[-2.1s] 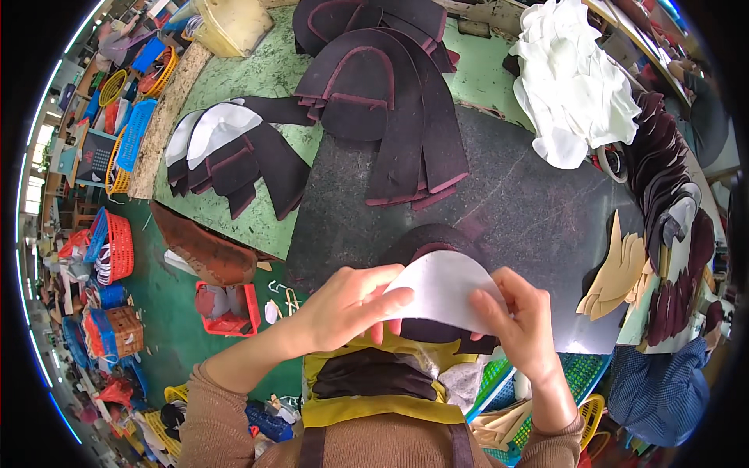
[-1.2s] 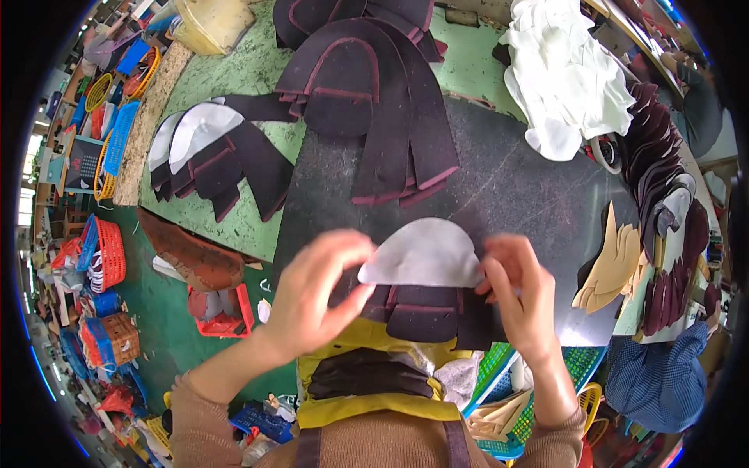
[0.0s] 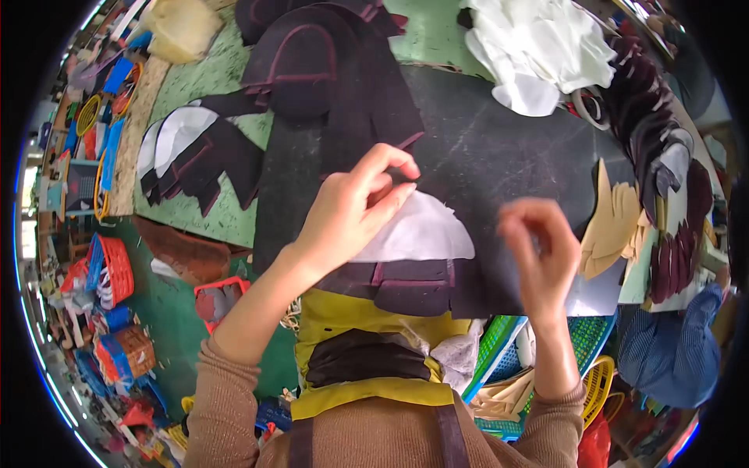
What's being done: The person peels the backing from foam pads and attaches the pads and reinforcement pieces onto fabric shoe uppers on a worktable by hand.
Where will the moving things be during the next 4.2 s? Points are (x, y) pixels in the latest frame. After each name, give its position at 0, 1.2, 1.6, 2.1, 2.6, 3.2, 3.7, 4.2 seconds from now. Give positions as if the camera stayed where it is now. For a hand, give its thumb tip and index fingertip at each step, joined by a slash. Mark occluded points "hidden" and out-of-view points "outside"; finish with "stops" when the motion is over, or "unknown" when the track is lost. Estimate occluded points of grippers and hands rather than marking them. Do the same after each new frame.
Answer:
white half-moon toe pad: (419, 232) (408, 217) stops
curved white reinforcement strip with tan backing: hidden (631, 216) (612, 188) (532, 179) (495, 218) (376, 306) (417, 237) (411, 205)
stack of tan curved strips: (611, 225) (609, 232) (606, 196) stops
left hand: (412, 192)/(411, 176) (551, 243)/(576, 245) (617, 260)/(603, 256) (593, 255)/(573, 268) (514, 356)/(479, 336) (290, 322)/(349, 312) (352, 217)/(349, 244) (375, 203)/(370, 185)
right hand: (491, 232)/(493, 227) (625, 219)/(635, 227) (642, 222)/(642, 233) (593, 270)/(605, 251) (497, 359)/(519, 338) (456, 378)/(460, 341) (440, 225)/(450, 232) (430, 185)/(444, 193)

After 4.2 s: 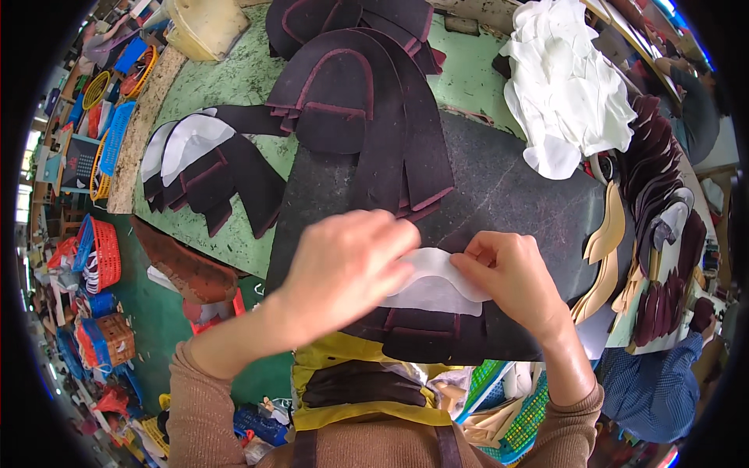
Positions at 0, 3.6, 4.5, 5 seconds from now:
curved white reinforcement strip with tan backing: (433, 262) (164, 145) stops
left hand: (412, 275)/(408, 256) (453, 419)/(472, 387) (396, 382)/(432, 347) (464, 323)/(507, 302)
right hand: (465, 259)/(473, 263) (466, 422)/(484, 383) (514, 328)/(515, 323) (656, 127)/(662, 123)

